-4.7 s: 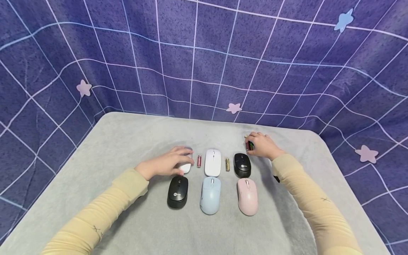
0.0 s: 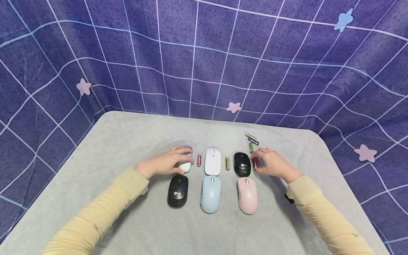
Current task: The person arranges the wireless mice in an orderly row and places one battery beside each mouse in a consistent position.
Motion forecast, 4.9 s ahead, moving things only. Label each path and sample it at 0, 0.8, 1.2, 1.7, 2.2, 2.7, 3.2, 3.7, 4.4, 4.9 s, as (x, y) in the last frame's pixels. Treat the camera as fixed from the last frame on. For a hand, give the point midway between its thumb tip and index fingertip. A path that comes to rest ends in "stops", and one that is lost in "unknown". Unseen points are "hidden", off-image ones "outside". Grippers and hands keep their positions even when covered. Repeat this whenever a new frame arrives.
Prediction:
right hand: (249, 164) (249, 165) (248, 161) (247, 156) (246, 151) (246, 149) (246, 148) (246, 148) (246, 148) (248, 144)

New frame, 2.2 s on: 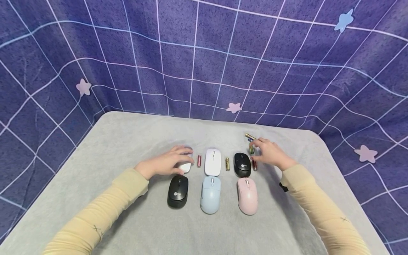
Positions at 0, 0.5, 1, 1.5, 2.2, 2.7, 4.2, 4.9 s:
green battery: (252, 149) (252, 149) (251, 148) (252, 148) (252, 148) (254, 144) (234, 144) (219, 155)
right hand: (246, 152) (246, 149) (246, 148) (246, 149) (247, 149) (249, 145) (228, 145) (213, 157)

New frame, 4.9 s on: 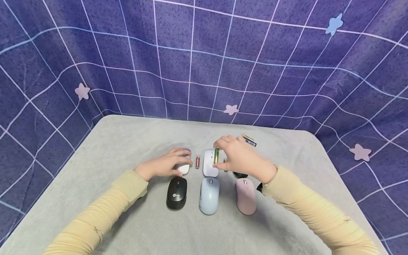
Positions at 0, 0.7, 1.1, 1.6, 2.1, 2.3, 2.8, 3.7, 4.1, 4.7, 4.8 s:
green battery: (216, 156) (200, 175) (195, 181) (193, 187) stops
right hand: (210, 158) (194, 176) (189, 183) (188, 188) (188, 190) (188, 190) (191, 187) (207, 165) (216, 155) (233, 142) (234, 141)

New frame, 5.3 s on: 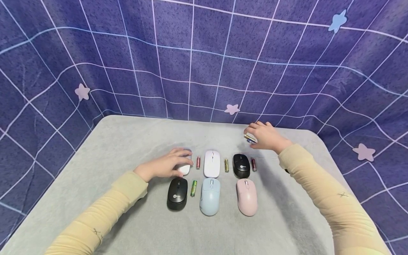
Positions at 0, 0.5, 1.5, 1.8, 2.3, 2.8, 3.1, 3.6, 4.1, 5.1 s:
dark blue battery: (251, 142) (251, 142) (250, 142) (251, 142) (251, 143) (251, 141) (250, 138) (247, 137) (243, 137) (238, 149)
right hand: (243, 140) (245, 143) (245, 140) (246, 140) (246, 142) (246, 141) (245, 139) (242, 138) (238, 139) (234, 151)

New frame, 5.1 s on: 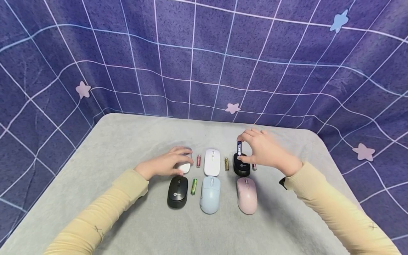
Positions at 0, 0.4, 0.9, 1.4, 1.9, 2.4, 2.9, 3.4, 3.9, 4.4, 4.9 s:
dark blue battery: (239, 148) (237, 157) (235, 168) (231, 180) (227, 185) stops
right hand: (234, 150) (232, 159) (230, 170) (226, 180) (222, 186) (221, 188) (222, 188) (227, 177) (233, 161) (239, 147) (242, 139)

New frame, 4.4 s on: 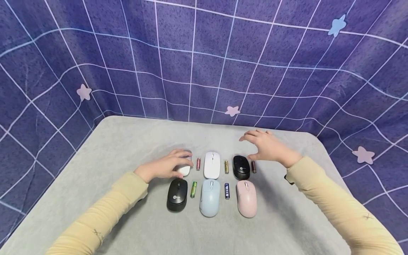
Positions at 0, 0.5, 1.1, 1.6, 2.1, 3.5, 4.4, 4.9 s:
gold battery: (249, 139) (249, 139) (249, 139) (249, 139) (249, 140) (255, 137) (262, 134) (265, 133)
right hand: (239, 149) (242, 142) (243, 140) (243, 141) (244, 141) (250, 138) (257, 136) (261, 135)

